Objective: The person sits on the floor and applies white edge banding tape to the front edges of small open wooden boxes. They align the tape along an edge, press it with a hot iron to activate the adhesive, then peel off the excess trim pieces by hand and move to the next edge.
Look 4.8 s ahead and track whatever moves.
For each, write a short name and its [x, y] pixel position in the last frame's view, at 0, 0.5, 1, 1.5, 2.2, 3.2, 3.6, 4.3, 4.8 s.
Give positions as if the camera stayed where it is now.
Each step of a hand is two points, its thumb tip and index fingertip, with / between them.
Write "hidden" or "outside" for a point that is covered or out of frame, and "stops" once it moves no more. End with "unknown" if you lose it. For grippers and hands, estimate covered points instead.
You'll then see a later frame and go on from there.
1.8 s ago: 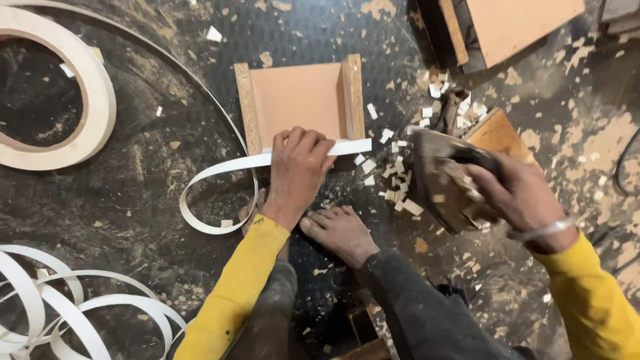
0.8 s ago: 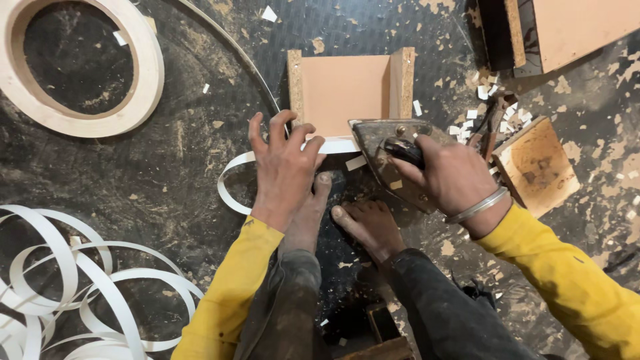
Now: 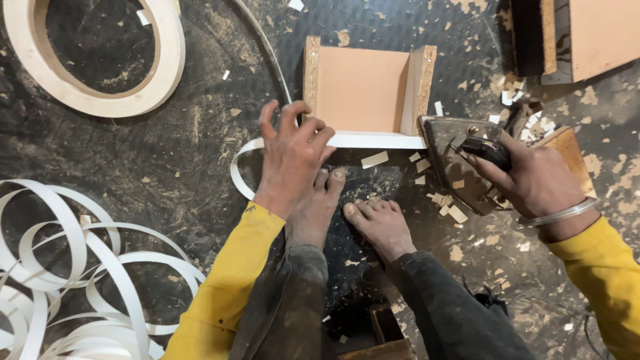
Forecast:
clothes iron with black handle: [470, 162] [465, 166] [424, 135] [394, 140] [376, 136] [360, 136] [392, 138] [407, 145] [557, 208]
white edge banding strip from the roll: [248, 147] [247, 146] [248, 152] [270, 143] [249, 140] [235, 145] [242, 141] [242, 144] [211, 153]
left hand: [331, 147]/[332, 130] [329, 151]/[330, 134] [328, 154]/[324, 138] [283, 145]/[276, 136] [263, 144]/[247, 140] [250, 147]/[238, 145] [256, 145]/[244, 140] [255, 145]/[242, 141] [303, 152]/[300, 128]
right hand: [479, 160]/[495, 145] [469, 174]/[482, 158] [410, 170]/[437, 144] [372, 172]/[406, 150] [352, 169]/[366, 127] [332, 173]/[353, 138] [373, 169]/[393, 142] [396, 173]/[402, 140] [366, 226]/[355, 209]

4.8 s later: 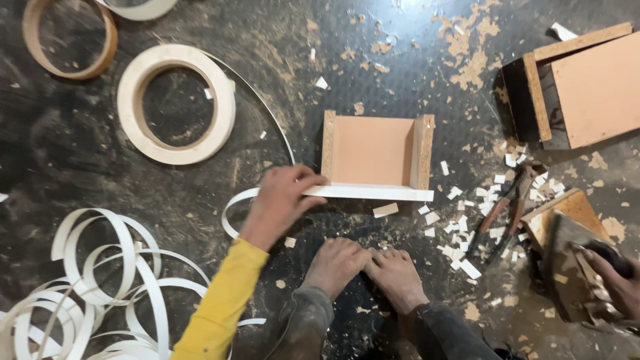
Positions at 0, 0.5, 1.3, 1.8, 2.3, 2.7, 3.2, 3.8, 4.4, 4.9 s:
clothes iron with black handle: [588, 275] [600, 280] stops
white edge banding strip from the roll: [243, 196] [249, 191] [267, 170] [267, 170] [267, 170] [250, 171] [260, 192] [272, 159] [258, 162] [258, 162]
left hand: [320, 200]/[320, 179] [327, 193]/[325, 184] [352, 136]/[334, 114] [338, 129]/[320, 124] [309, 119]/[320, 122] [321, 145]/[321, 144] [328, 182]/[324, 178] [305, 174]/[302, 175] [363, 142]/[339, 116] [341, 133]/[313, 119]
right hand: [383, 278]/[371, 260] [384, 202]/[386, 184] [353, 199]/[363, 181] [353, 187]/[376, 147] [397, 156]/[429, 125] [338, 197]/[330, 179] [343, 211]/[335, 191] [345, 206]/[325, 187] [385, 167]/[400, 141] [390, 157]/[412, 124]

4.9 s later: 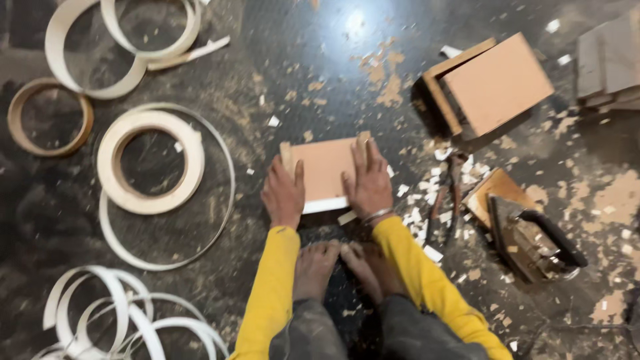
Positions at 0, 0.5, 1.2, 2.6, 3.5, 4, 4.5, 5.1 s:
small open three-sided wooden box: [325, 173] [329, 167] [348, 165] [361, 145] [361, 145] [361, 145] [361, 145] [362, 154]
white edge banding strip from the roll: [230, 200] [230, 200] [230, 200] [230, 200] [243, 170] [255, 177] [270, 169] [263, 196]
left hand: [299, 160]/[274, 153] [289, 179]/[273, 170] [321, 198]/[327, 193] [219, 246]/[201, 227] [277, 177]/[272, 175] [278, 184]/[250, 172] [351, 195]/[352, 183] [360, 209]/[356, 193]
right hand: [344, 172]/[355, 142] [381, 137]/[391, 108] [401, 144]/[398, 146] [378, 208]/[388, 182] [362, 213]/[363, 196] [365, 195]/[363, 181] [382, 198]/[394, 179] [402, 195]/[400, 181]

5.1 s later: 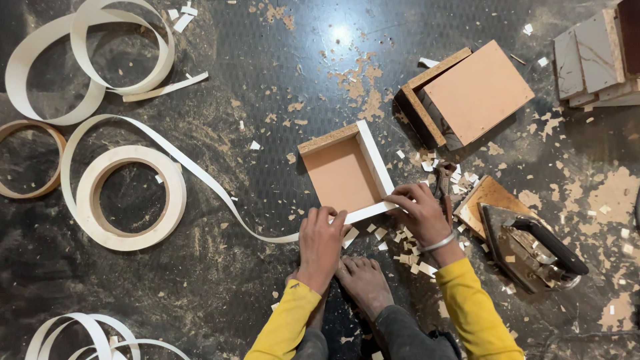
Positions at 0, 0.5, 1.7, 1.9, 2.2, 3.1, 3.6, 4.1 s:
clothes iron with black handle: [528, 250] [528, 250] [528, 250] [528, 250] [528, 250] [528, 250] [521, 251] [389, 215]
small open three-sided wooden box: [346, 173] [338, 168] [325, 158] stops
white edge banding strip from the roll: [245, 226] [235, 210] [226, 214] [229, 215] [230, 213] [229, 213] [230, 212] [235, 213]
left hand: [350, 228]/[345, 212] [323, 220]/[320, 205] [336, 210]/[334, 198] [339, 210]/[337, 199] [339, 209]/[338, 200] [328, 209]/[326, 208] [332, 209]/[330, 206] [334, 211]/[333, 204]
right hand: [392, 210]/[388, 196] [373, 217]/[370, 201] [363, 206]/[365, 193] [368, 207]/[370, 192] [362, 207]/[361, 191] [418, 215]/[442, 183] [520, 242]/[528, 230] [394, 210]/[410, 193]

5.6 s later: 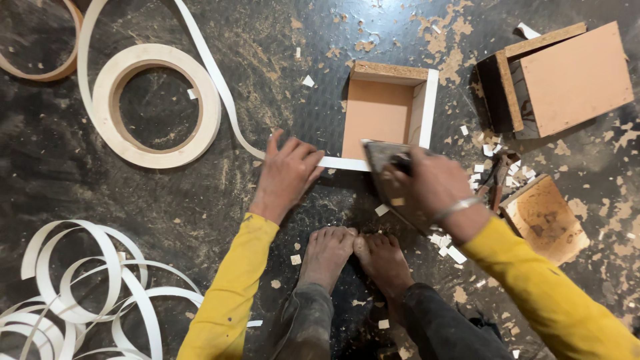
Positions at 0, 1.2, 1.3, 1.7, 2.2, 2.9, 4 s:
clothes iron with black handle: [400, 182] [412, 183] [406, 183] [384, 175] [368, 173] [394, 181] [389, 178]
white edge banding strip from the roll: [242, 141] [250, 151] [250, 151] [248, 139] [262, 132] [269, 140] [268, 144]
left hand: [324, 170]/[324, 152] [347, 172]/[346, 158] [347, 172]/[345, 158] [329, 170]/[328, 153] [330, 175]/[329, 155] [330, 182]/[339, 152] [329, 189]/[335, 161]
right hand: [393, 172]/[414, 168] [403, 173]/[429, 168] [399, 174]/[424, 168] [374, 170]/[398, 162] [358, 164]/[382, 153] [385, 167]/[412, 164] [368, 182]/[390, 173]

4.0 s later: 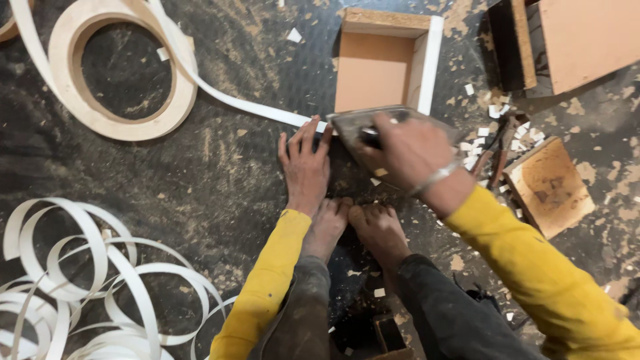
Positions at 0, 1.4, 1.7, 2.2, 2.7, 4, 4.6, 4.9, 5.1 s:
clothes iron with black handle: [385, 142] [586, 220] stops
white edge banding strip from the roll: [255, 109] [256, 105] [250, 74] [250, 72] [241, 69] [247, 77] [248, 80] [253, 84] [255, 85]
left hand: [324, 156]/[329, 126] [348, 142]/[348, 126] [337, 137]/[342, 127] [348, 138]/[347, 123] [350, 136]/[346, 121] [351, 138]/[346, 123] stops
right hand: [364, 148]/[388, 137] [360, 211]/[352, 193] [350, 143]/[348, 107] [358, 125]/[380, 81] [467, 97]/[449, 71] [420, 133]/[429, 138] [421, 135]/[423, 142] [426, 137]/[427, 138] [426, 137]/[426, 136]

